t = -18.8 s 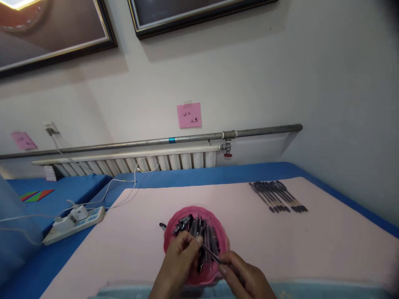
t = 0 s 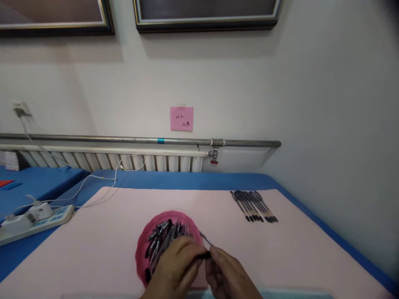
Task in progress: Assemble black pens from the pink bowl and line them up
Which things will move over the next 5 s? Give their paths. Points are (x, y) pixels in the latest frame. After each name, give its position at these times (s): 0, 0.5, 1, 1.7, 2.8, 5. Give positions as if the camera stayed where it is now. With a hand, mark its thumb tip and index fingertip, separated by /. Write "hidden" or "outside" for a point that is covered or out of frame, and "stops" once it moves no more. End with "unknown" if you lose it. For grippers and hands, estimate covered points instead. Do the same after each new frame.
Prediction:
black pen cap: (203, 255) (200, 257) (200, 260) (210, 261) (207, 250) (192, 251)
left hand: (204, 257)/(208, 252) (197, 252)/(199, 259) (196, 246)/(187, 262) (204, 270)/(210, 259) (199, 246)/(199, 258) (183, 233)/(187, 251)
right hand: (210, 241)/(208, 265) (205, 246)/(210, 266) (207, 255)/(213, 277) (218, 243)/(215, 270) (217, 245)/(215, 267) unknown

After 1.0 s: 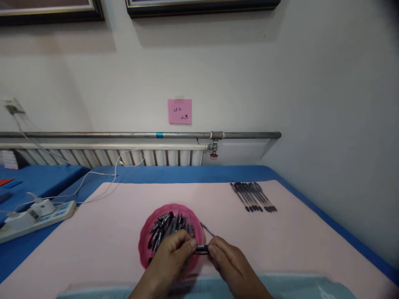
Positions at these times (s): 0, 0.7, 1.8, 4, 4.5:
black pen cap: (201, 248) (211, 249) (208, 239) (193, 241) (195, 237)
left hand: (197, 235)/(189, 250) (205, 258)/(211, 248) (200, 236)/(200, 247) (184, 224)/(188, 241) (196, 240)/(196, 230)
right hand: (208, 243)/(214, 264) (219, 232)/(216, 258) (217, 234)/(216, 254) unknown

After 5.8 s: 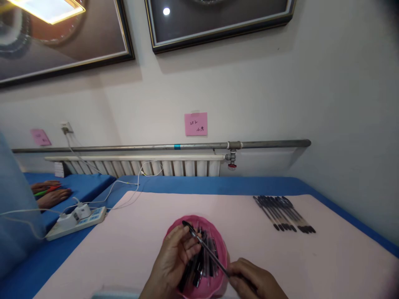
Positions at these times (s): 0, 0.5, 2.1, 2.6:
black pen with clear barrel: (220, 257) (215, 260) (209, 267) (209, 269)
black pen cap: (189, 228) (196, 232) (196, 251) (196, 253)
left hand: (190, 226)/(188, 227) (201, 232)/(197, 231) (190, 229)/(199, 243) (190, 228)/(202, 245)

